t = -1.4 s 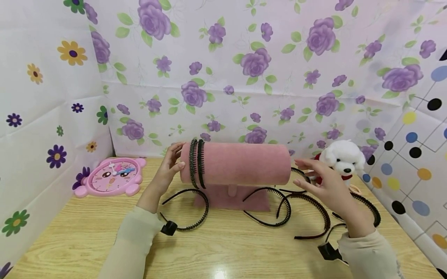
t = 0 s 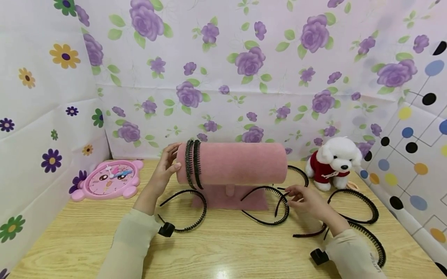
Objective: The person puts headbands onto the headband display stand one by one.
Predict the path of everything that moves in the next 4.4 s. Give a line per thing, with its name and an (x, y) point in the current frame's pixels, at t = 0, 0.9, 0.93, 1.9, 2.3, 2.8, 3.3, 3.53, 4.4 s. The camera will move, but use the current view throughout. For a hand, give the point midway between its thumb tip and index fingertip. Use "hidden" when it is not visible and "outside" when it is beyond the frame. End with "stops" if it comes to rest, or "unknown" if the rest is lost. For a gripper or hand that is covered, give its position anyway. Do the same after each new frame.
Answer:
black toothed headband: (286, 202) (286, 202) (286, 202) (290, 197) (294, 197) (303, 196) (312, 188) (318, 180) (316, 161)
right hand: (283, 195) (280, 199) (280, 199) (285, 191) (287, 188) (296, 186) (306, 178) (311, 174) (308, 158)

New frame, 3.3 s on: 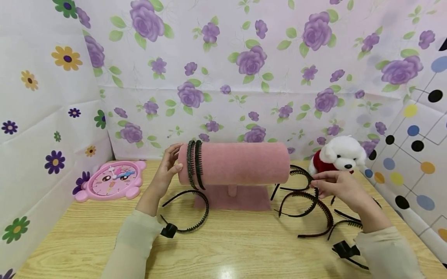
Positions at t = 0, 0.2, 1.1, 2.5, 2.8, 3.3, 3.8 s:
black toothed headband: (315, 188) (321, 180) (319, 161) (292, 153) (290, 159) (287, 163) (282, 162)
right hand: (309, 178) (314, 174) (310, 157) (284, 149) (283, 151) (279, 153) (275, 152)

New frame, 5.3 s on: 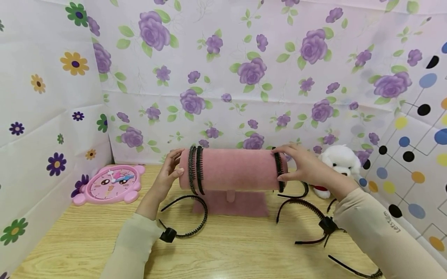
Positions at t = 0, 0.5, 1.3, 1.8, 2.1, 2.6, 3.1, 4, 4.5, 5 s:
black toothed headband: (279, 167) (276, 167) (265, 168) (259, 168) (254, 168) (245, 168) (236, 168) (222, 167) (215, 167) (208, 168)
right hand: (271, 164) (267, 163) (256, 162) (251, 162) (246, 162) (236, 162) (228, 161) (215, 158) (208, 159) (202, 159)

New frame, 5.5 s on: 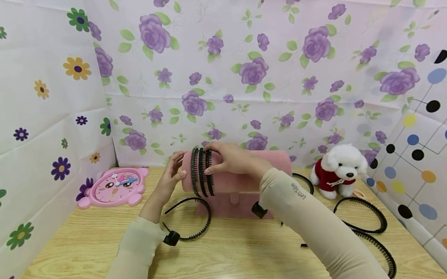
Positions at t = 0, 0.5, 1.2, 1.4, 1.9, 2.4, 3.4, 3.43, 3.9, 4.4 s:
dark red toothed headband: (305, 246) (305, 246) (305, 246) (305, 246) (305, 246) (305, 246) (305, 246) (305, 246) (328, 210) (330, 211)
right hand: (202, 160) (204, 158) (233, 158) (245, 162) (273, 171) (297, 181) (315, 205) (315, 205) (319, 210) (320, 212)

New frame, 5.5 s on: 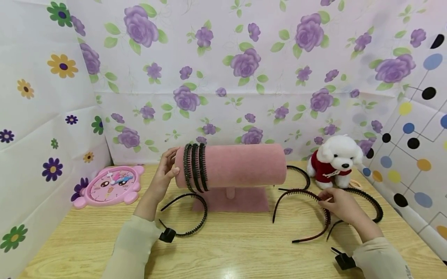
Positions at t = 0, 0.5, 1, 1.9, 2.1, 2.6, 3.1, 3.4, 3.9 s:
dark red toothed headband: (321, 202) (321, 200) (322, 195) (315, 164) (309, 159) (295, 154) (283, 158) (280, 160) (279, 161)
right hand: (313, 199) (312, 197) (311, 193) (306, 165) (300, 159) (287, 152) (276, 155) stops

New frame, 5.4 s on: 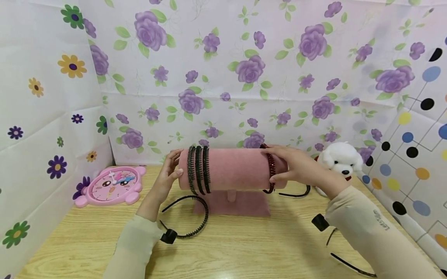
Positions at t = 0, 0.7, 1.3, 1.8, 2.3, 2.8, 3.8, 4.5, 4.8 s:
dark red toothed headband: (271, 164) (263, 165) (253, 166) (245, 165) (240, 166) (233, 167) (223, 167) stops
right hand: (261, 164) (252, 165) (244, 165) (236, 165) (231, 163) (224, 161) (215, 160) (229, 150) (246, 142)

